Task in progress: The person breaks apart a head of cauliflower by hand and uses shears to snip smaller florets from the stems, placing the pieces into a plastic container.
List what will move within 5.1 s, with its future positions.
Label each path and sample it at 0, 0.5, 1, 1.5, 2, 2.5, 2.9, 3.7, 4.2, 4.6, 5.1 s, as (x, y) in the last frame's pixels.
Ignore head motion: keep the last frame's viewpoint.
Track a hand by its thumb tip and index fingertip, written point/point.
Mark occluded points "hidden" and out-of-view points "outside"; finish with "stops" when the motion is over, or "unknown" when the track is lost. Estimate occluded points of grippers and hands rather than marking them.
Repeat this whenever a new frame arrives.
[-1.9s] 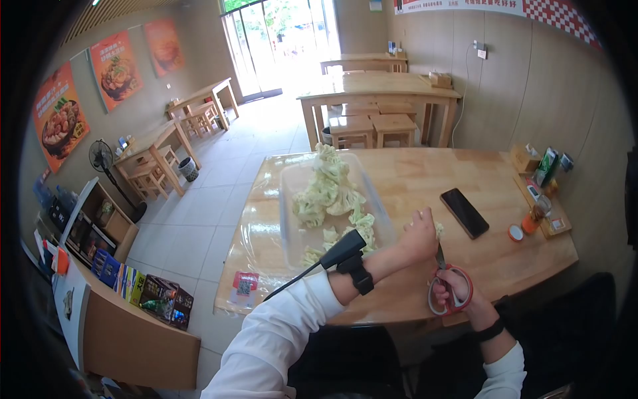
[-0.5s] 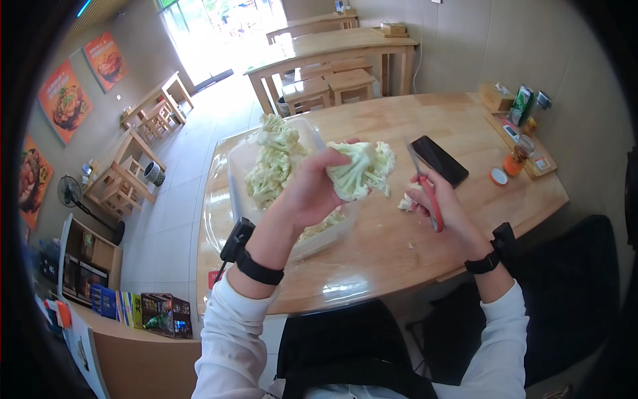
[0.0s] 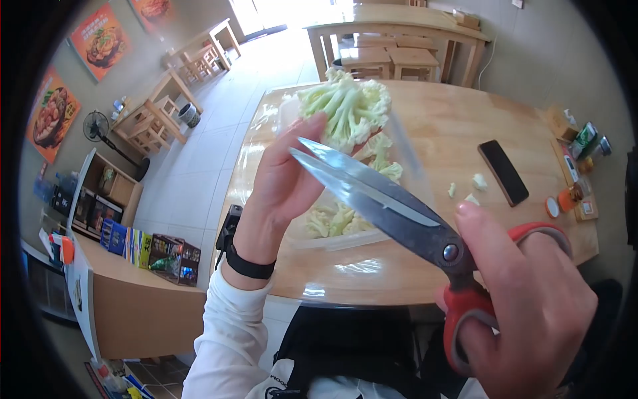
red-handled kitchen shears: (454, 254) (509, 112) (422, 112) (405, 102) (407, 93) (445, 87) (407, 110) (411, 123) (385, 128) (390, 134) (413, 138)
large cauliflower chunk: (345, 112) (326, 103) (359, 112) (354, 126) (351, 127) (330, 119) (314, 110) (300, 91) (285, 86) (295, 94) (298, 90)
cauliflower floret with green stalks: hidden hidden hidden hidden hidden (421, 113) (384, 157) (353, 171) stops
left hand: (312, 115)/(343, 98) (271, 86)/(331, 85) (335, 117)/(352, 94) (357, 133)/(348, 123) (361, 149)/(349, 122) (321, 135)/(342, 100) (302, 136)/(327, 89) (309, 119)/(301, 71) (299, 115)/(280, 62) (307, 127)/(279, 65) (308, 120)/(287, 69)
right hand: (476, 287)/(475, 219) (494, 116)/(491, 96) (382, 165)/(404, 90) (368, 144)/(390, 84) (381, 138)/(393, 81) (436, 94)/(427, 72) (387, 120)/(390, 107) (392, 145)/(392, 108) (377, 157)/(377, 117) (385, 157)/(384, 123) (411, 153)/(408, 130)

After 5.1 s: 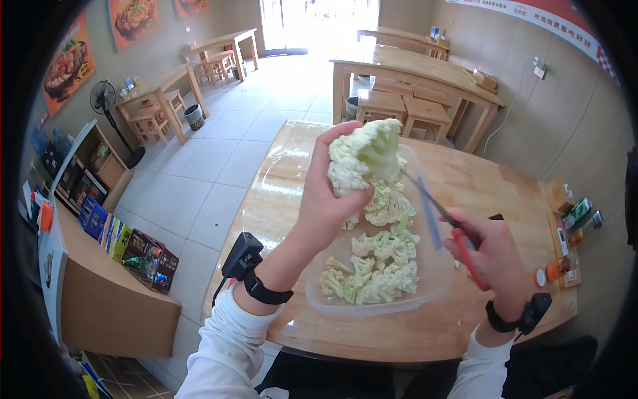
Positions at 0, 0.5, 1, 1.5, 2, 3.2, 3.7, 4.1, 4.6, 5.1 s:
red-handled kitchen shears: (454, 224) (486, 187) (452, 202) (439, 218) (435, 225) (457, 207) (450, 212) (422, 225) (466, 217) (438, 224)
large cauliflower chunk: (365, 157) (395, 203) (378, 208) (361, 212) (361, 212) (361, 212) (361, 212) (361, 212) (385, 185) (363, 166)
fan-shaped cauliflower floret: hidden (457, 180) (420, 202) (364, 147) (372, 156) (413, 210) (387, 209) hidden hidden hidden
left hand: (370, 193)/(358, 128) (405, 243)/(411, 166) (420, 220)/(419, 194) (365, 164)/(356, 150) (375, 174)/(365, 158) (405, 230)/(405, 206) (382, 225)/(386, 184) (406, 205)/(413, 170) (397, 218)/(396, 152) (380, 193)/(364, 140)
right hand: (450, 239)/(450, 216) (463, 197)/(474, 172) (444, 209)/(432, 186) (423, 245)/(429, 202) (416, 251)/(422, 209) (420, 232)/(438, 188) (432, 243)/(434, 205) (390, 255)/(401, 216) (431, 234)/(446, 197) (425, 246)/(430, 210)

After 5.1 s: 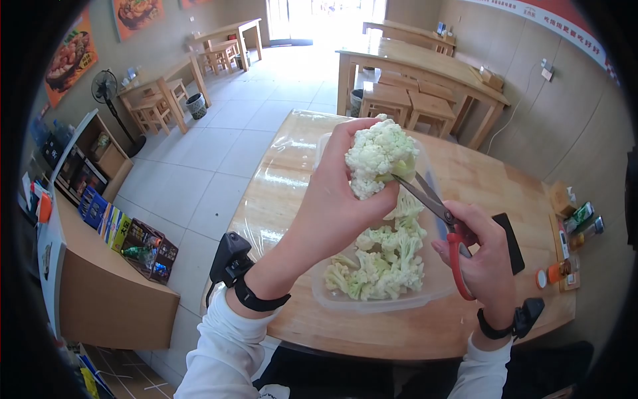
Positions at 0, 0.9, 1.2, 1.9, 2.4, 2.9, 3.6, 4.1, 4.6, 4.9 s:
red-handled kitchen shears: (451, 221) (477, 209) (475, 213) (491, 196) (446, 225) (444, 235) (499, 227) (498, 224) (471, 228) (459, 231)
large cauliflower chunk: (380, 158) (407, 186) (424, 206) (389, 175) (373, 151) (387, 167) (442, 221) (443, 222) (421, 240) (393, 224)
left hand: (396, 187)/(379, 131) (410, 207)/(402, 162) (418, 229)/(422, 181) (389, 191)/(391, 151) (388, 181)/(379, 122) (385, 190)/(395, 132) (443, 251)/(439, 194) (430, 243)/(439, 195) (428, 276)/(433, 202) (403, 260)/(398, 194)
right hand: (436, 244)/(444, 206) (432, 236)/(458, 192) (433, 229)/(463, 190) (476, 209)/(472, 183) (432, 244)/(439, 209) (433, 254)/(435, 224) (445, 255)/(479, 207) (443, 256)/(472, 209) (452, 249)/(446, 224) (436, 246)/(437, 219)

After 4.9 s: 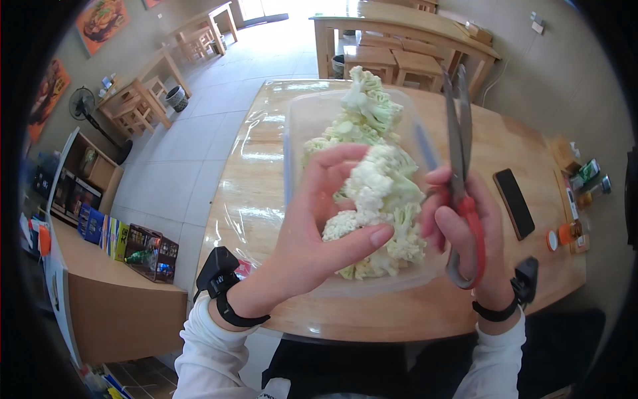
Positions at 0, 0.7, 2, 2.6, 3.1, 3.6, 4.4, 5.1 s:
red-handled kitchen shears: (462, 195) (437, 248) (454, 247) (495, 217) (495, 161) (473, 193) (454, 207) (457, 208)
large cauliflower chunk: (371, 192) (339, 204) (354, 207) (406, 232) (398, 190) (366, 122) (370, 136) (371, 139)
left hand: (390, 239)/(375, 152) (372, 234)/(338, 166) (385, 252)/(359, 177) (435, 282)/(447, 205) (424, 234)/(410, 156) (361, 143)/(351, 84) (376, 158)/(354, 118) (377, 160)/(364, 131)
right hand: (433, 215)/(431, 180) (428, 264)/(434, 228) (434, 260)/(443, 224) (454, 244)/(476, 191) (490, 182)/(483, 160) (456, 230)/(458, 177) (437, 237)/(438, 190) (448, 224)/(446, 198)

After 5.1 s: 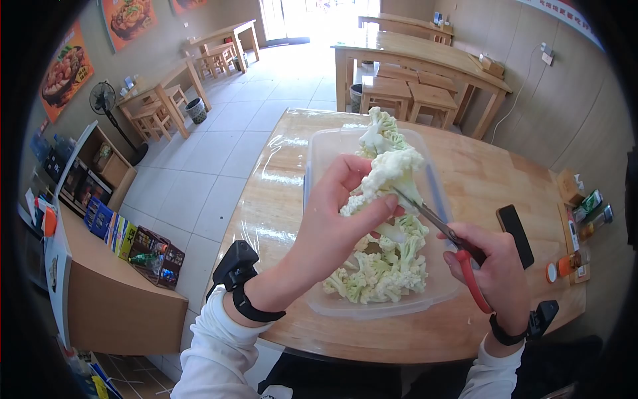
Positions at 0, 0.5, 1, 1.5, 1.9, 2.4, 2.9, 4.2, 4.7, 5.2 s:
red-handled kitchen shears: (457, 242) (478, 223) (481, 214) (459, 220) (450, 224) (466, 202) (458, 198) (470, 201) (413, 236) (413, 240)
large cauliflower chunk: (387, 180) (416, 224) (390, 215) (360, 218) (359, 225) (359, 232) (359, 232) hidden hidden hidden
large cauliflower chunk: (356, 181) (356, 181) (356, 181) (356, 181) (356, 181) (356, 181) (368, 188) (400, 199) (323, 165) (341, 171)
left hand: (391, 200)/(382, 173) (412, 233)/(419, 196) (395, 233)/(410, 202) (380, 173)/(396, 179) (388, 185)/(410, 195) (343, 179)/(342, 149) (358, 210)/(370, 170) (383, 194)/(389, 185) (314, 171)/(340, 149) (342, 185)/(319, 141)
right hand: (448, 256)/(448, 234) (428, 245)/(461, 192) (442, 235)/(464, 192) (428, 243)/(440, 205) (424, 244)/(430, 202) (443, 212)/(459, 176) (436, 214)/(442, 182) (451, 206)/(456, 180) (408, 249)/(408, 217) (410, 256)/(410, 223)

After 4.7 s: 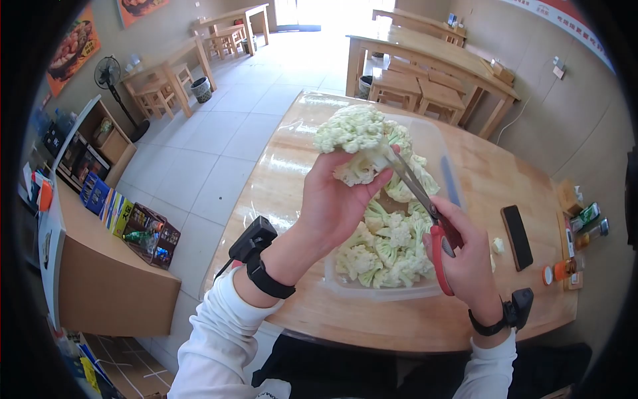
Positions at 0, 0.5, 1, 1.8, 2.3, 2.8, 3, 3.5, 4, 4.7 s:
red-handled kitchen shears: (436, 219) (435, 224) (464, 227) (484, 194) (473, 227) (465, 235) (462, 232) (465, 245) (497, 215) (483, 211)
large cauliflower chunk: (355, 142) (379, 150) (377, 146) (415, 157) (391, 129) (412, 133) (414, 138) (419, 142) (406, 138) (452, 197)
left hand: (349, 145)/(372, 128) (379, 160)/(353, 117) (367, 159)/(354, 130) (413, 172)/(409, 142) (379, 150)/(387, 119) (404, 166)/(379, 106) (404, 177)/(365, 107) (400, 168)/(371, 112) (397, 158)/(376, 118) (439, 247)/(431, 169)
right hand: (430, 233)/(432, 201) (431, 239)/(433, 207) (453, 240)/(451, 214) (459, 220)/(470, 182) (455, 260)/(467, 209) (446, 264)/(450, 218) (442, 264)/(450, 217) (452, 261)/(452, 236) (476, 231)/(479, 209) (441, 230)/(468, 186)

